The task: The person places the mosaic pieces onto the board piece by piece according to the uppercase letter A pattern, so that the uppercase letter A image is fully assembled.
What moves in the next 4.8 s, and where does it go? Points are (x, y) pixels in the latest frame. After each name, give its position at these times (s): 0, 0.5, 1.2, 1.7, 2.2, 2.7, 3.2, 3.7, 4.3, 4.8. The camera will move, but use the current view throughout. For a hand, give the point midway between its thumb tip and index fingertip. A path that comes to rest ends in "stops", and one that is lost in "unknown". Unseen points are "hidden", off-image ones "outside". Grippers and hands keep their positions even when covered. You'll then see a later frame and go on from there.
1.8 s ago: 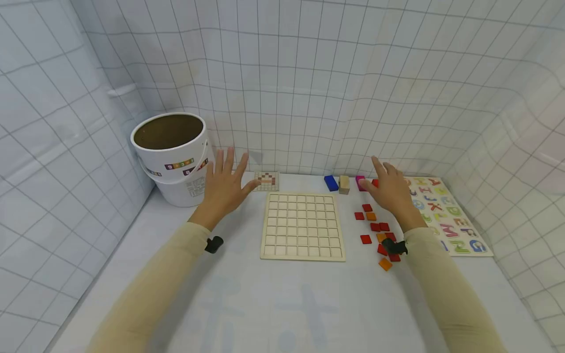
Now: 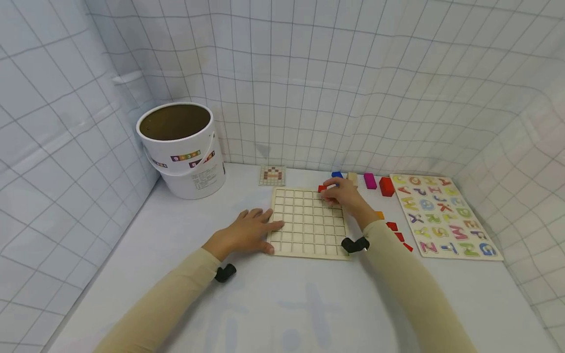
red square mosaic tile: (322, 189) (307, 193) stops
red square mosaic tile: (367, 214) (367, 214) (367, 214) (366, 213) (367, 209) (335, 198) (318, 202) stops
right hand: (313, 189) (298, 194) (350, 199) (358, 213) (359, 208) (327, 197) (309, 202) (311, 201) (381, 213) (380, 223)

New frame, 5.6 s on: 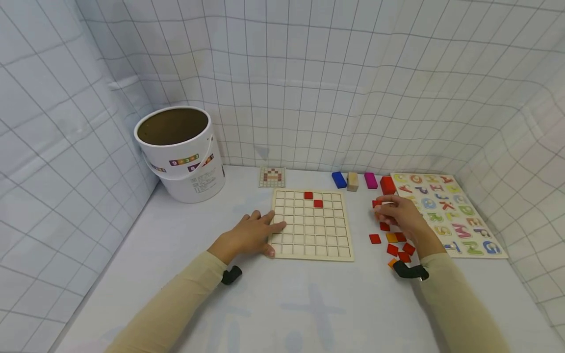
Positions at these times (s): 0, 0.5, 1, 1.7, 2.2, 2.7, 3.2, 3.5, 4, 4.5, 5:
red square mosaic tile: (377, 203) (331, 210) stops
red square mosaic tile: (385, 227) (385, 227) (385, 227) (385, 227) (384, 225) (386, 220) (368, 210) (348, 213) (331, 221) stops
right hand: (367, 203) (323, 210) (320, 210) (380, 220) (373, 225) (374, 217) (359, 208) (340, 212) (323, 221) (324, 219) (369, 222)

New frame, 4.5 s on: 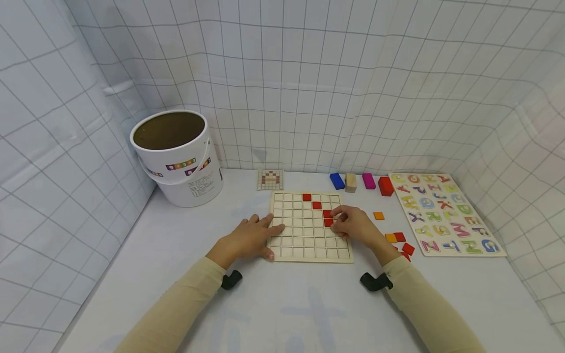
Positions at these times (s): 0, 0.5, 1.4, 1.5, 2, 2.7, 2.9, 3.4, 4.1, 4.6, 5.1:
red square mosaic tile: (374, 240) (374, 240) (374, 239) (374, 239) (373, 225) (330, 231) stops
red square mosaic tile: (400, 236) (400, 236) (400, 236) (400, 236) (400, 236) (400, 236) (400, 236) (400, 236) (399, 236) (399, 236) (397, 220)
right hand: (323, 221) (367, 223) (364, 238) (364, 239) (360, 224) (323, 232) (322, 232) (373, 225) (388, 237) (391, 233) (387, 219)

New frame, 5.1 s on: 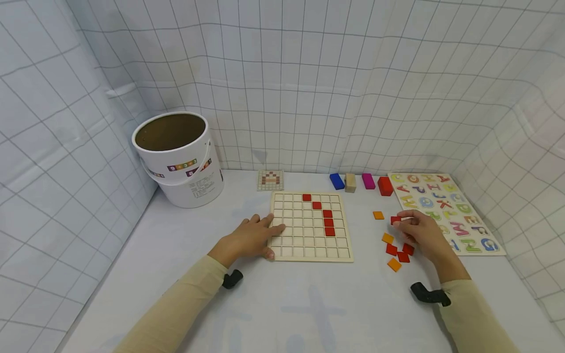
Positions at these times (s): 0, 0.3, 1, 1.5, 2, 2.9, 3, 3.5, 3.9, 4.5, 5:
red square mosaic tile: (395, 220) (372, 207) (301, 201) (297, 205) stops
red square mosaic tile: (408, 249) (408, 249) (408, 249) (408, 249) (408, 249) (407, 248) (407, 248) (390, 223) (319, 211) (289, 213) (288, 213)
right hand: (386, 218) (362, 207) (293, 202) (297, 202) (377, 222) (395, 249) (394, 248) (375, 223) (312, 211) (280, 214) (290, 212)

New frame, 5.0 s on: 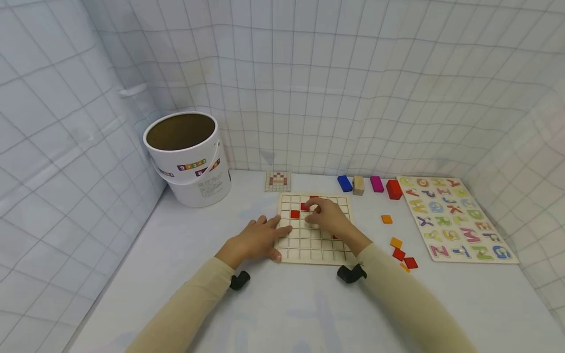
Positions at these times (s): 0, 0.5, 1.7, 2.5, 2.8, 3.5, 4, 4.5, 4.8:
red square mosaic tile: (411, 263) (411, 263) (412, 246) (318, 215) (300, 220) (294, 223) stops
right hand: (297, 213) (388, 243) (400, 241) (309, 214) (292, 219) (312, 224) (387, 253) stops

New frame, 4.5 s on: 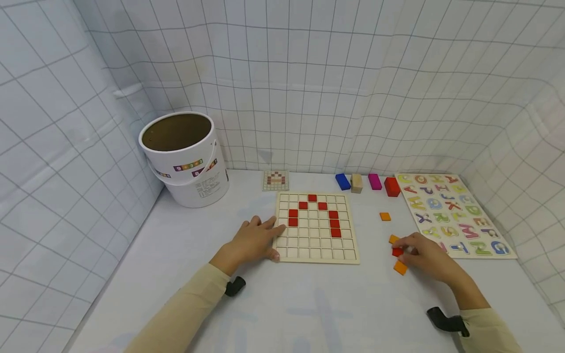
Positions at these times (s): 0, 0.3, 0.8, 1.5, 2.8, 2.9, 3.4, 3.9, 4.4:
red square mosaic tile: (398, 251) (400, 251) (401, 237) (305, 228) (293, 231) stops
orange square mosaic tile: (385, 216) (385, 216) (385, 216) (385, 216) (385, 216) (385, 216) (385, 215) (364, 202) (306, 222)
right hand: (385, 254) (385, 253) (384, 238) (297, 228) (371, 209) (375, 211) (374, 216) (354, 202) (296, 221)

